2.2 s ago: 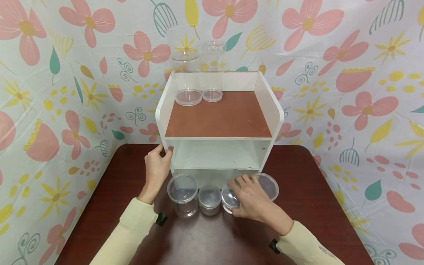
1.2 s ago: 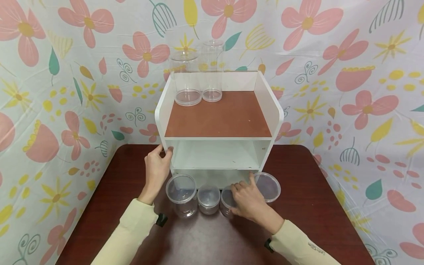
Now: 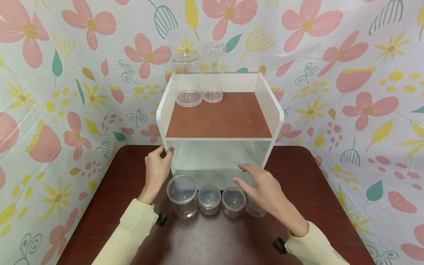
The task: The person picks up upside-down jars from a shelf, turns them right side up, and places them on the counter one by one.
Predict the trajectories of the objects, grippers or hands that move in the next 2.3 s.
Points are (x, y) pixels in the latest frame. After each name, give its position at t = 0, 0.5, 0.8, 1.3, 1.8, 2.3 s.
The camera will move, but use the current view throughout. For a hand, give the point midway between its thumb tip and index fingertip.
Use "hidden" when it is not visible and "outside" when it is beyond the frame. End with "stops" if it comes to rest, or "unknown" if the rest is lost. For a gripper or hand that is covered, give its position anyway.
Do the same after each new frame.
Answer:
right hand: (243, 173) (263, 143) (268, 118) (255, 87) (237, 71) (228, 64)

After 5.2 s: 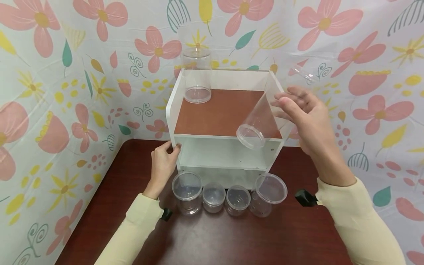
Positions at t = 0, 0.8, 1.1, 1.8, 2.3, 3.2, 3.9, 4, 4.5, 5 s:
tall narrow clear plastic jar: (277, 109) (291, 134) (287, 143) (269, 156) (262, 163) (251, 169) (243, 171) (243, 171) (241, 171) (227, 169)
left hand: (187, 144) (186, 144) (187, 144) (186, 144) (181, 155) (218, 179) (226, 185) (226, 185) (225, 185) (209, 182)
right hand: (289, 95) (303, 122) (301, 134) (285, 147) (276, 154) (267, 162) (261, 165) (261, 165) (261, 164) (288, 151)

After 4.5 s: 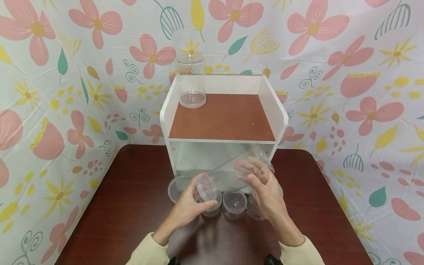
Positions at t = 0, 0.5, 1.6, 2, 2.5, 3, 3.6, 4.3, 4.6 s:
tall narrow clear plastic jar: (235, 173) (221, 171) (188, 167) (172, 166) (150, 168) (131, 168) (128, 176) (147, 188) (151, 191)
left hand: (219, 187) (204, 185) (168, 174) (152, 169) (130, 168) (110, 166) (119, 166) (144, 176) (151, 179)
right hand: (254, 166) (281, 153) (273, 150) (274, 153) stops

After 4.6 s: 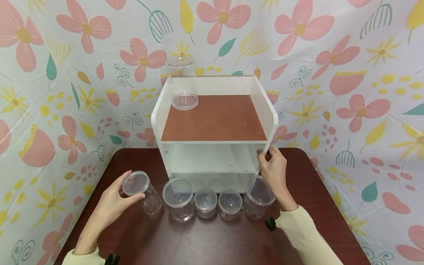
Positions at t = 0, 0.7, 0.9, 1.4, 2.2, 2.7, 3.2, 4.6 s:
tall narrow clear plastic jar: (144, 194) (151, 198) (153, 199) (155, 197) stops
left hand: (144, 182) (153, 187) (155, 188) (157, 186) (157, 185) (148, 170) (142, 143) (174, 60)

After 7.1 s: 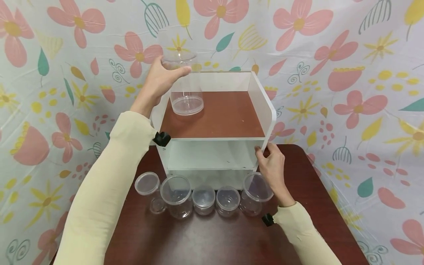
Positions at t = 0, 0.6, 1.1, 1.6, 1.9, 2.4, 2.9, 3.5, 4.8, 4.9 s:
large wide clear plastic jar: (184, 82) (181, 88) (177, 97) (170, 111) (167, 121) (166, 133) (169, 150) (181, 165) (197, 174) (197, 174)
left hand: (183, 60) (177, 65) (173, 74) (162, 91) (155, 102) (152, 115) (157, 133) (168, 151) (183, 162) (183, 163)
right hand: (265, 148) (265, 148) (265, 148) (265, 146) (265, 146) (264, 146) (264, 147) (264, 147) (259, 168) (254, 172)

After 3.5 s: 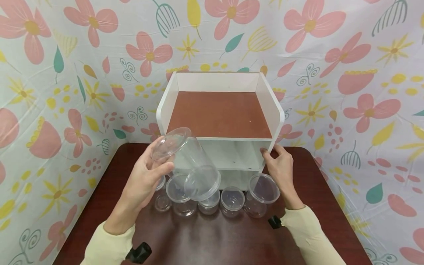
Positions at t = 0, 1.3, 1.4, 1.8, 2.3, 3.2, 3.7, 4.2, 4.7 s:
large wide clear plastic jar: (188, 164) (204, 173) (204, 173) (209, 174) (212, 175) (219, 178) (224, 181) (231, 186) (244, 186)
left hand: (176, 150) (191, 161) (191, 162) (192, 163) (195, 165) (199, 170) (193, 166) (174, 159) (169, 150)
right hand: (271, 148) (266, 169) (260, 173) (243, 186) (234, 191) (240, 189) (249, 186) (261, 182) (275, 180)

